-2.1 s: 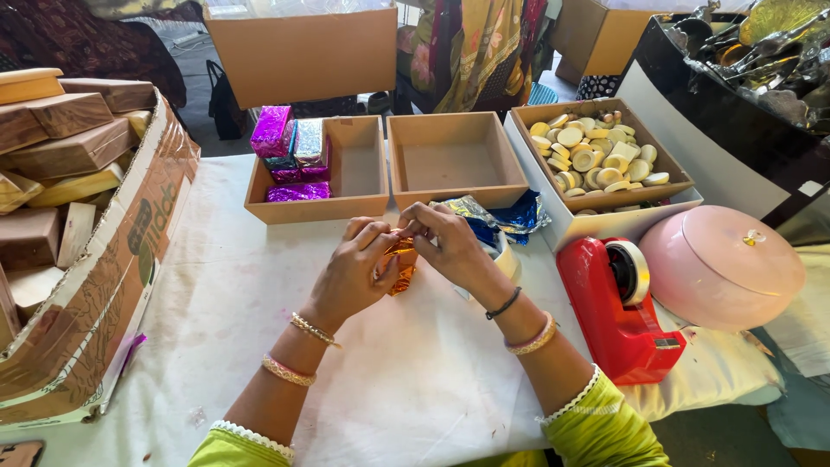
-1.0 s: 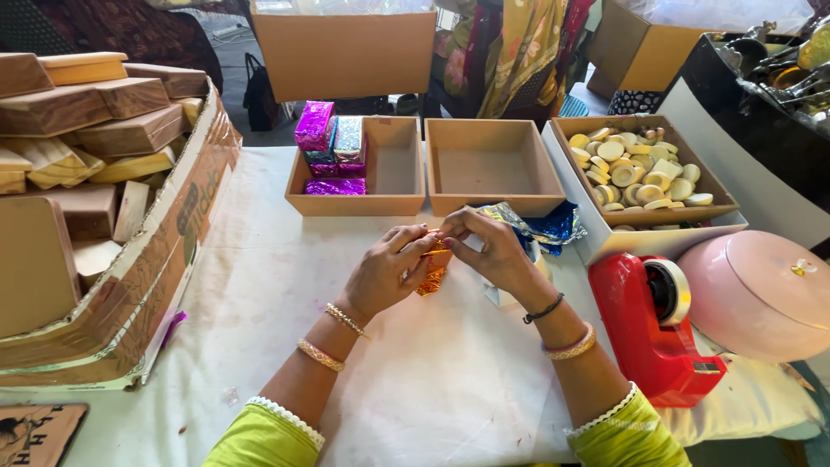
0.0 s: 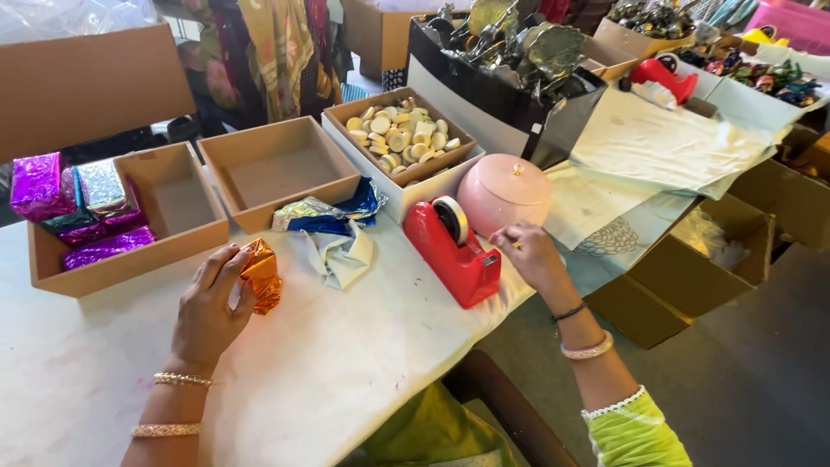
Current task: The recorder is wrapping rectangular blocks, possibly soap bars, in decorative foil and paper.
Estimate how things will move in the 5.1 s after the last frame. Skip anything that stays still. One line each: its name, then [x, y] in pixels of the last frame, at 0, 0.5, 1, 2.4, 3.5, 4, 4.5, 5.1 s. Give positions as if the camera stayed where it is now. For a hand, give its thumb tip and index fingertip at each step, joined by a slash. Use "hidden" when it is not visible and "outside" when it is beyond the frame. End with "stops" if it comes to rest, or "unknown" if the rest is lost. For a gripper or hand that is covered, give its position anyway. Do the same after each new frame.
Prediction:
orange foil-wrapped block: [262, 276] [261, 278] [260, 277] [259, 281] [263, 283] [250, 282] [206, 260] [243, 271]
left hand: [247, 282]/[246, 249] [248, 285]/[248, 251] [246, 285]/[247, 252] [248, 292]/[245, 258] [254, 291]/[245, 266] [241, 286]/[223, 258] [166, 270]/[127, 261] [251, 289]/[225, 271]
right hand: [497, 240]/[495, 240] [484, 250]/[486, 249] [489, 252]/[495, 253] [401, 296]/[407, 291] [258, 256]/[264, 237] [260, 231]/[270, 218] [284, 215]/[266, 223] [252, 273]/[235, 245]

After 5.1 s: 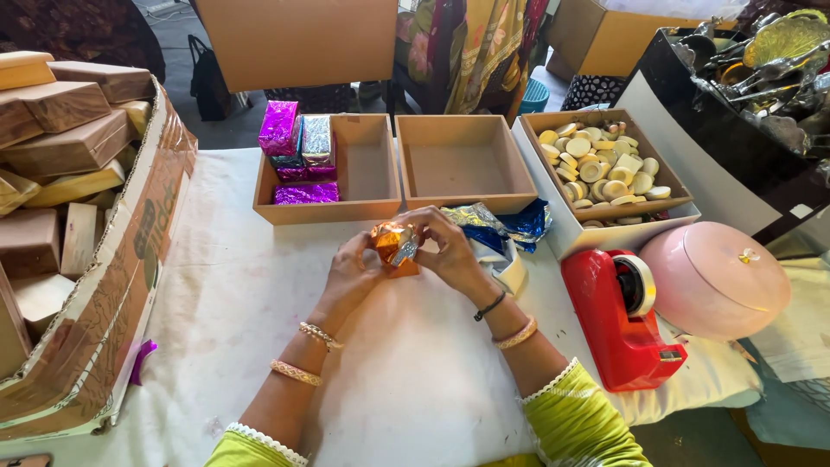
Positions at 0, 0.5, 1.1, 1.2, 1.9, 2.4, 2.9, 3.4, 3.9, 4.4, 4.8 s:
orange foil-wrapped block: [397, 248] [408, 257] [411, 258] [410, 256] [414, 265] [403, 258] [401, 256] [402, 253] [393, 253] stops
left hand: [396, 265]/[381, 240] [404, 270]/[397, 235] [406, 272]/[398, 238] [405, 269]/[397, 235] [413, 276]/[406, 240] [398, 254]/[397, 234] [396, 248]/[394, 234] [399, 247]/[390, 234] [394, 235]/[388, 233] [384, 250]/[365, 249] [374, 238]/[374, 232]
right hand: [405, 254]/[401, 225] [419, 251]/[417, 226] [421, 231]/[423, 225] [424, 234]/[426, 227] [416, 234]/[415, 229] [424, 279]/[418, 252] [415, 253]/[421, 234] [410, 243]/[422, 218] [404, 247]/[408, 230] [410, 248]/[403, 232] [410, 249]/[401, 231]

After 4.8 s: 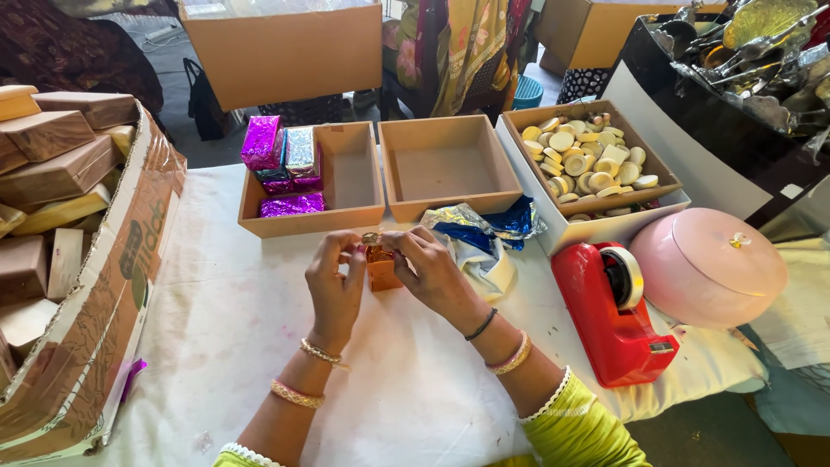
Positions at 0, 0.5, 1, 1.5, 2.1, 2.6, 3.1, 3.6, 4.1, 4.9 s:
left hand: [359, 247]/[358, 241] [355, 246]/[352, 239] [369, 256]/[362, 250] [384, 273]/[379, 249] [393, 277]/[387, 260] [394, 278]/[388, 262] [378, 251]/[373, 237] [383, 262]/[385, 243] [374, 247]/[364, 226] [370, 234]/[355, 213]
right hand: [395, 255]/[384, 238] [397, 255]/[381, 239] [395, 256]/[376, 236] [395, 247]/[389, 222] [390, 235]/[380, 213] [384, 243]/[369, 223] [386, 240]/[379, 225] [388, 228]/[385, 226] [392, 240]/[399, 220] [391, 234]/[394, 214]

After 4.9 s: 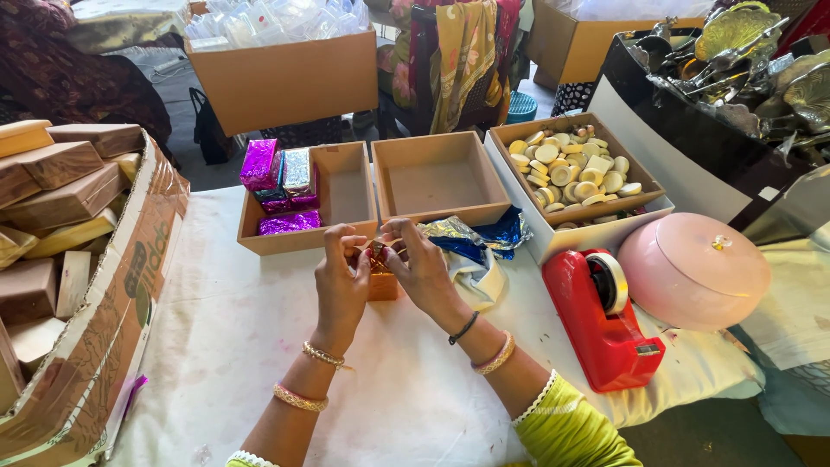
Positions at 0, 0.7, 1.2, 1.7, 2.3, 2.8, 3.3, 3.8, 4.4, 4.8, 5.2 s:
left hand: [367, 249]/[351, 229] [370, 253]/[369, 248] [367, 253]/[369, 250] [373, 257]/[372, 239] [374, 256]/[373, 252] [374, 258]/[374, 250] [369, 256]/[371, 252] [376, 259]/[374, 245] [372, 264]/[371, 257] [365, 278]/[368, 269] [364, 285]/[369, 265]
right hand: [386, 249]/[389, 229] [386, 254]/[387, 248] [392, 249]/[387, 244] [389, 252]/[385, 240] [388, 260]/[388, 245] [390, 262]/[384, 245] [392, 255]/[390, 251] [389, 259]/[389, 247] [391, 265]/[391, 253] [392, 285]/[387, 270] [390, 284]/[386, 268]

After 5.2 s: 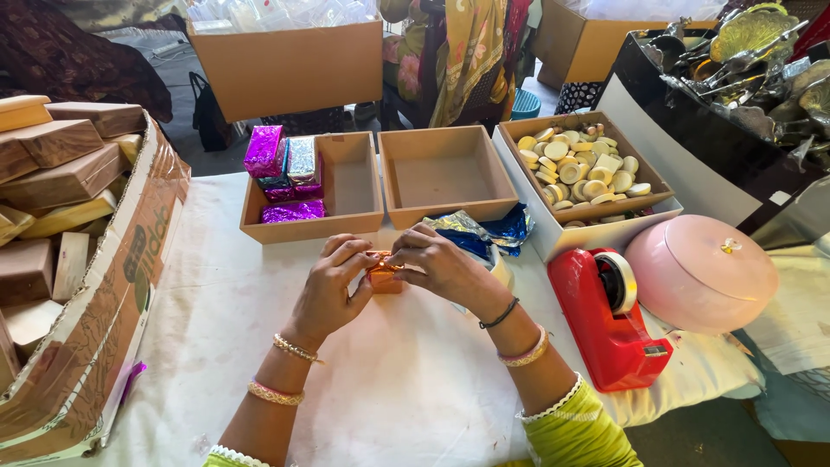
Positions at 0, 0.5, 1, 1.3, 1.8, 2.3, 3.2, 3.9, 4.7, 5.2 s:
right hand: [396, 279]/[392, 263] [402, 269]/[398, 254] [401, 268]/[403, 252] [503, 272]/[506, 254] [664, 340]/[664, 334] [655, 330]/[661, 328] [670, 355]/[698, 343] [538, 343]/[553, 338] [390, 249]/[398, 236] [387, 255]/[395, 242]

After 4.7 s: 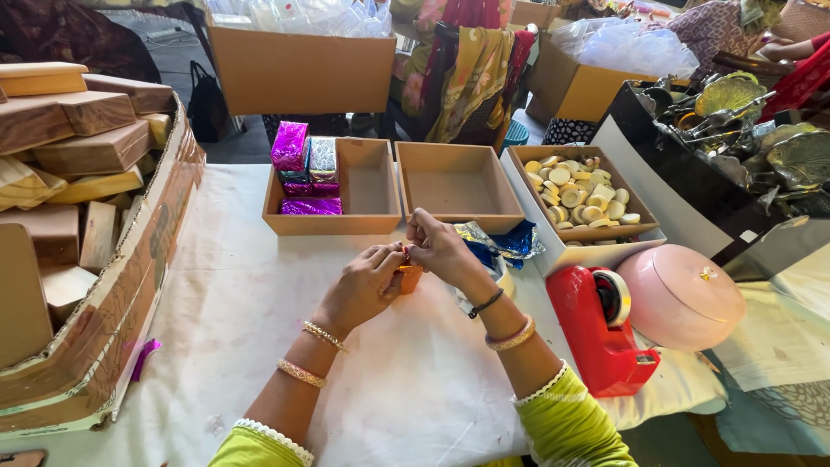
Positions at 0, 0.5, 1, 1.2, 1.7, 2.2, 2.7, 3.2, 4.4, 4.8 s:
orange foil-wrapped block: [409, 272] [409, 271] [410, 270] [409, 269] [396, 250] [393, 245] [390, 260] [385, 187] [308, 140] [308, 140]
left hand: [397, 278]/[402, 253] [397, 278]/[402, 254] [397, 278]/[404, 256] [395, 278]/[406, 246] [377, 249]/[372, 221] [378, 272]/[369, 215] [380, 280]/[369, 214] [359, 255]/[366, 253] [377, 262]/[379, 260] [377, 279]/[368, 250]
right hand: [408, 247]/[417, 236] [406, 252]/[414, 241] [413, 257]/[419, 241] [418, 258]/[421, 240] [441, 227]/[419, 244] [404, 263]/[408, 231] [414, 252]/[397, 247] [415, 192]/[409, 184] [386, 238]/[396, 246] [410, 264]/[420, 262]

